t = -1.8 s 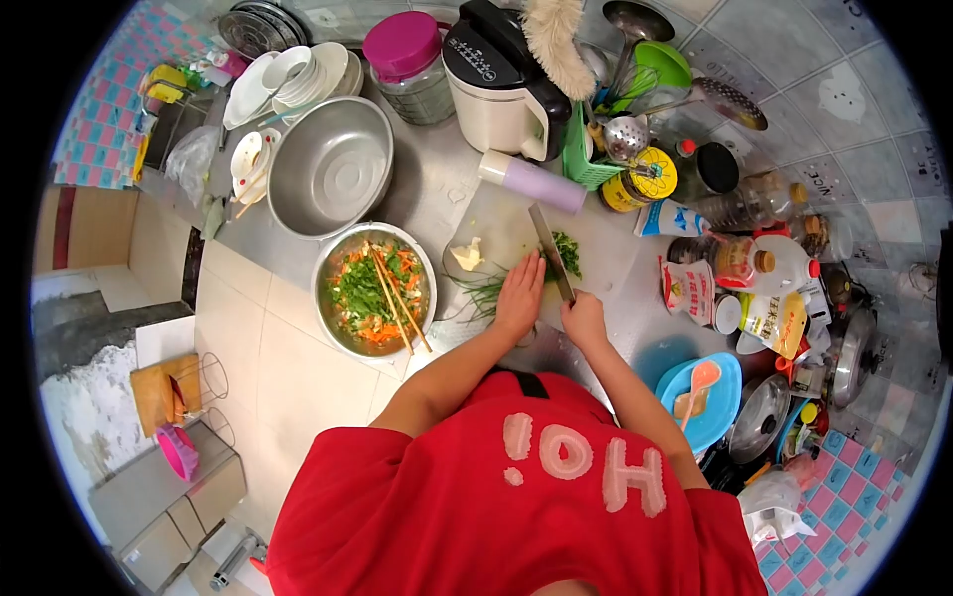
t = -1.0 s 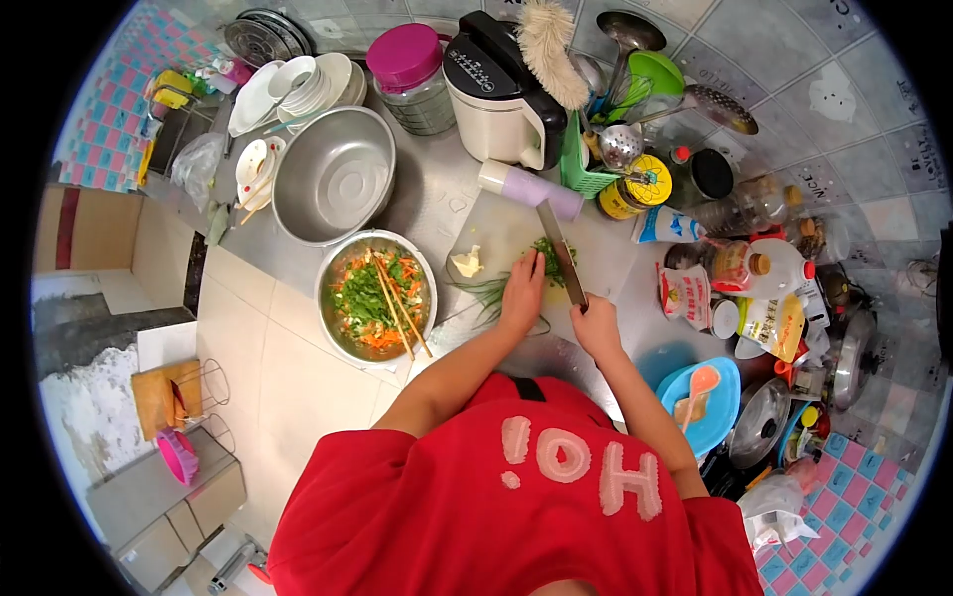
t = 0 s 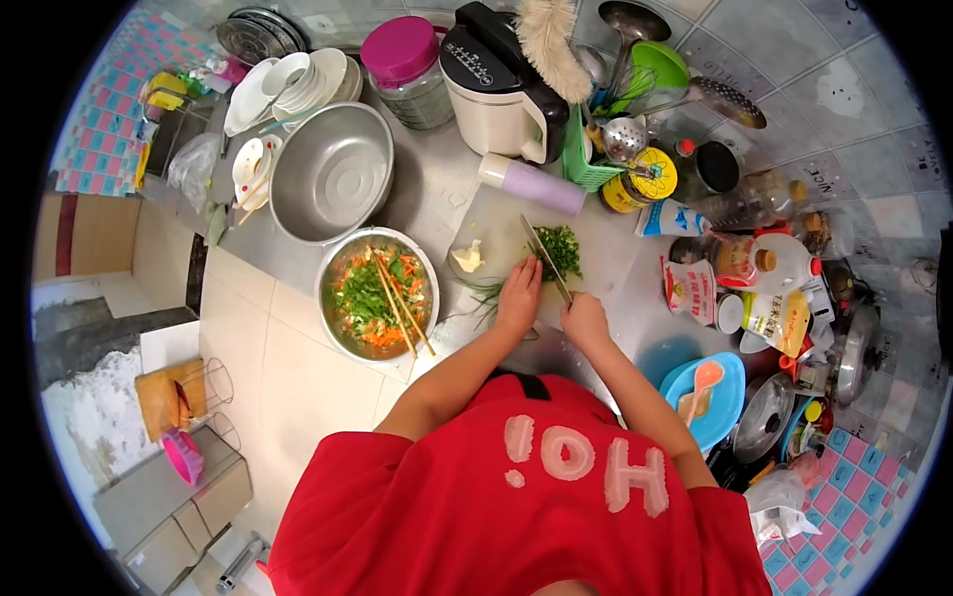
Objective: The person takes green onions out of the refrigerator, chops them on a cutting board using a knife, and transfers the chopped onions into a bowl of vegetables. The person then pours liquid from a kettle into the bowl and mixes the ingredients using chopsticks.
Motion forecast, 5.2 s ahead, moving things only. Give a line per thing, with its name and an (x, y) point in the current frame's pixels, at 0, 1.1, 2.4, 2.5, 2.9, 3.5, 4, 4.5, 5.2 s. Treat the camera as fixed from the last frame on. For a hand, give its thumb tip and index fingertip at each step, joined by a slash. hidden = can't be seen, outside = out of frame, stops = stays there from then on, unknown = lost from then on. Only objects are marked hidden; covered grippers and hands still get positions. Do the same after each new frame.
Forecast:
cleaver with dark wooden handle: (546, 259) (555, 260) (545, 263) (538, 255) (541, 262) (540, 257) (535, 255) (540, 260) (537, 277)

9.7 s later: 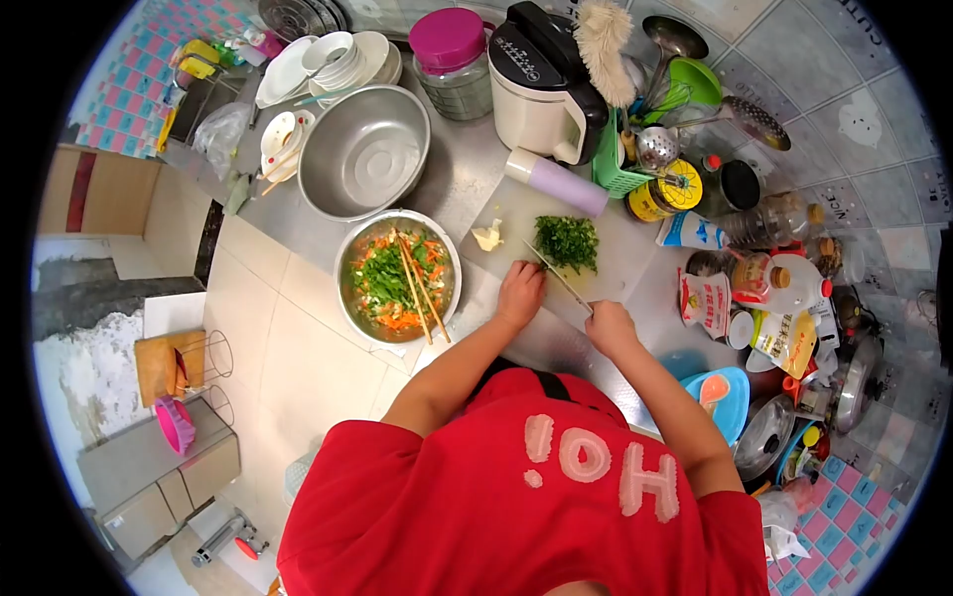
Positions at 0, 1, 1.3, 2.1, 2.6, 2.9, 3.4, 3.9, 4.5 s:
cleaver with dark wooden handle: (560, 277) (557, 287) (563, 261) (559, 276) (553, 271) (545, 277) (578, 278) (613, 289) (613, 307)
left hand: (541, 280)/(544, 272) (535, 288)/(539, 278) (541, 284)/(545, 276) (530, 278)/(534, 271) (520, 279)/(523, 272) (515, 277)/(520, 268) (525, 282)/(525, 265) (582, 319)/(602, 287) (591, 336)/(607, 312)
right hand: (591, 317)/(592, 316) (590, 323)/(591, 320) (584, 307)/(585, 306) (590, 321)/(590, 318) (579, 318)/(578, 313) (571, 315)/(569, 312) (591, 319)/(595, 324) (610, 331)/(621, 339) (632, 340)/(637, 328)

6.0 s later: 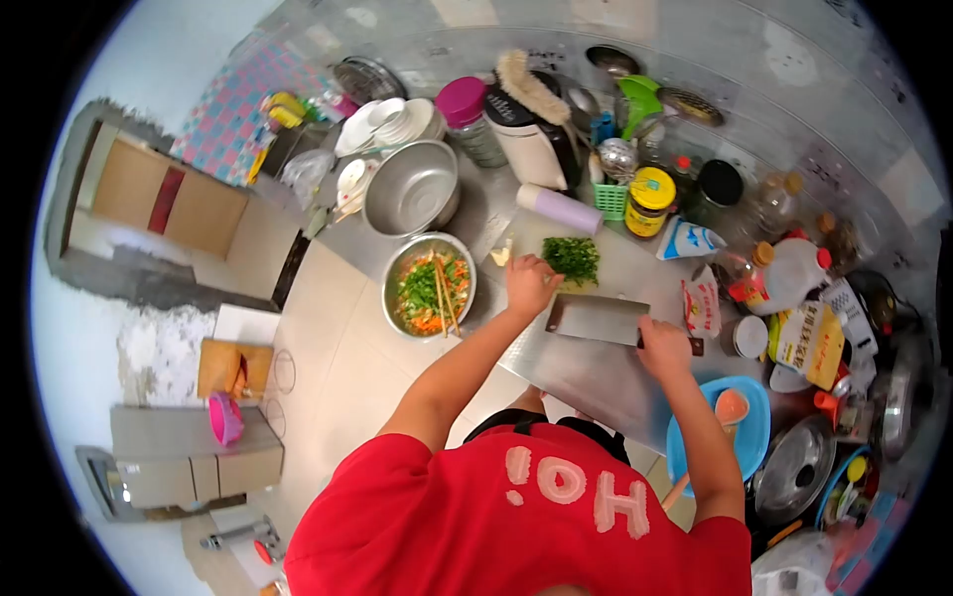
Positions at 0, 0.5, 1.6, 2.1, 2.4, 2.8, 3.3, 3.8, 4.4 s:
cleaver with dark wooden handle: (610, 322) (635, 285) (631, 303) (631, 303) (631, 303) (631, 303) (631, 303) (631, 303) hidden
steel bowl of mixed vegetables: (429, 286) (429, 286) (440, 290) (523, 361) (573, 499) (572, 575) outside outside outside
pair of wooden chopsticks: (445, 295) (445, 295) (443, 300) (506, 409) (571, 569) outside outside outside outside
left hand: (555, 280)/(552, 275) (494, 306)/(493, 292) (389, 319)/(393, 312) (442, 381)/(450, 370) (514, 484)/(526, 478) (549, 553)/(562, 552) outside outside outside
right hand: (643, 342)/(647, 330) (635, 330)/(649, 315) (440, 342)/(432, 327) (475, 473)/(476, 469) (560, 583)/(563, 585) outside outside outside outside

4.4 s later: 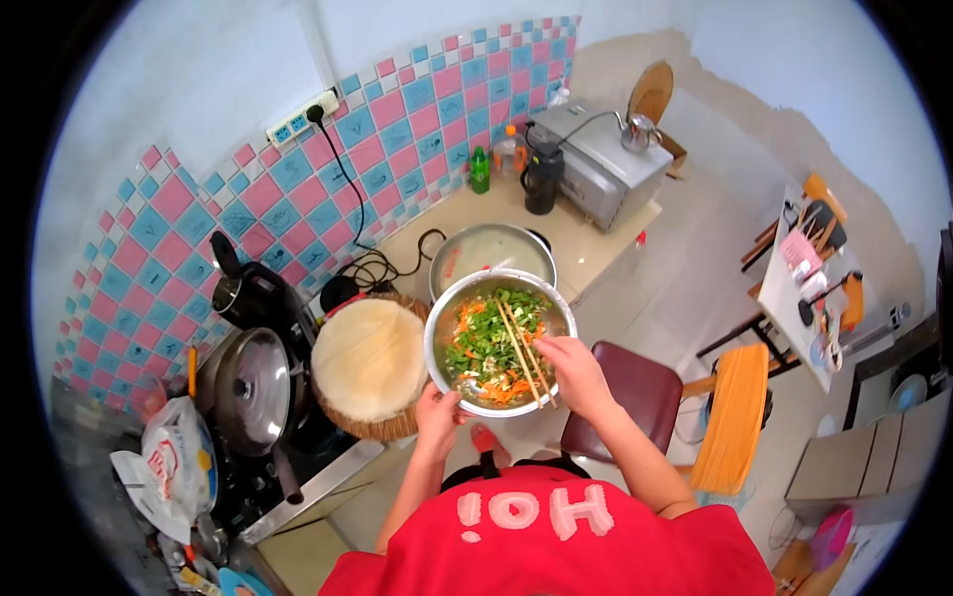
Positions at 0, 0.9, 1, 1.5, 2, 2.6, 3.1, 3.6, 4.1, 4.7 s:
steel bowl of mixed vegetables: (500, 343) (562, 162) (573, 155) (586, 151) (596, 153) (598, 158) (614, 144) (594, 132) (631, 102) (655, 87)
pair of wooden chopsticks: (527, 355) (580, 167) (591, 159) (603, 154) (613, 154) (615, 158) (632, 146) (609, 137) (645, 109) (660, 91)
small steel kettle: (637, 134) (638, 132) (639, 133) (653, 131) (647, 131) (651, 133) (657, 122) (645, 119) (655, 131) (655, 131)
left hand: (458, 393)/(456, 381) (539, 191)/(533, 187) (552, 181)/(547, 178) (566, 175)/(560, 174) (575, 178)/(570, 176) (576, 184)/(572, 182) (593, 165)/(588, 164) (588, 152)/(581, 151) (612, 117)/(608, 115) (611, 85)/(616, 83)
right hand: (552, 365)/(544, 344) (663, 138)/(664, 142) (660, 134)/(655, 140) (675, 134)/(673, 134) (662, 120)/(668, 130) (665, 118)/(672, 129) (672, 113)/(669, 117) (659, 122)/(658, 122) (676, 136)/(672, 137) (723, 169)/(722, 172)

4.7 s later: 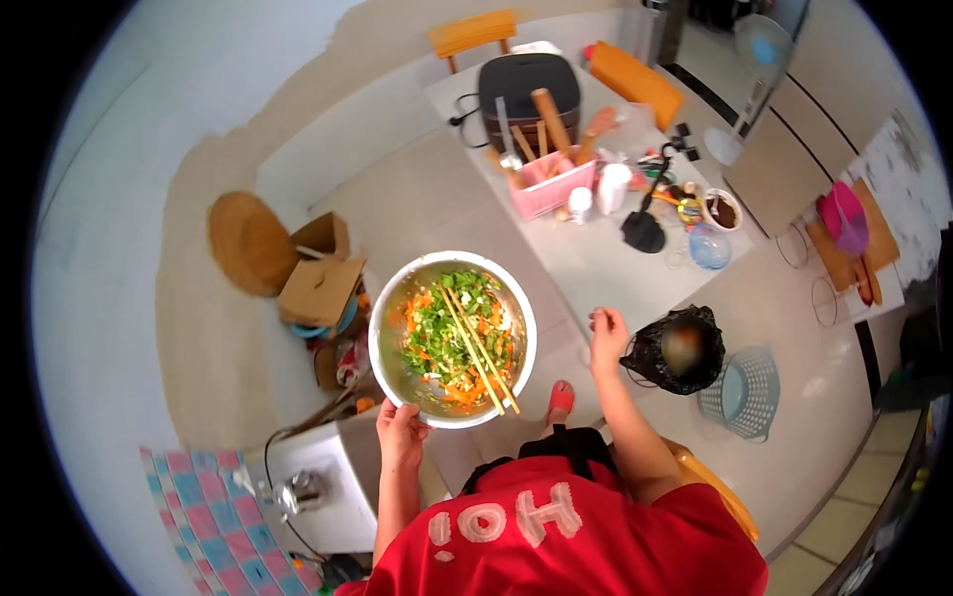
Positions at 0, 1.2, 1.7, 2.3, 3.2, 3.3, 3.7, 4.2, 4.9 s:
steel bowl of mixed vegetables: (453, 340) (544, 332) (574, 309) (592, 303) (603, 298) (603, 299) (616, 288) stops
pair of wooden chopsticks: (479, 350) (551, 356) (579, 333) (598, 331) (611, 326) (611, 326) (623, 317) stops
small metal spoon: (716, 206) (675, 222) (709, 241) (721, 251) (719, 254) (720, 252) (698, 288) (730, 232) (713, 238)
left hand: (414, 406)/(411, 395) (471, 327)/(480, 314) (497, 307)/(506, 296) (513, 303)/(521, 291) (526, 297)/(532, 289) (526, 298)/(533, 289) (540, 290)/(548, 280) stops
right hand: (599, 311)/(597, 311) (674, 197)/(683, 205) (716, 231)/(713, 235) (737, 248)/(729, 253) (741, 260)/(737, 264) (743, 261)/(739, 264) (701, 270)/(703, 265) (758, 248)/(750, 249) (738, 245)/(731, 248)

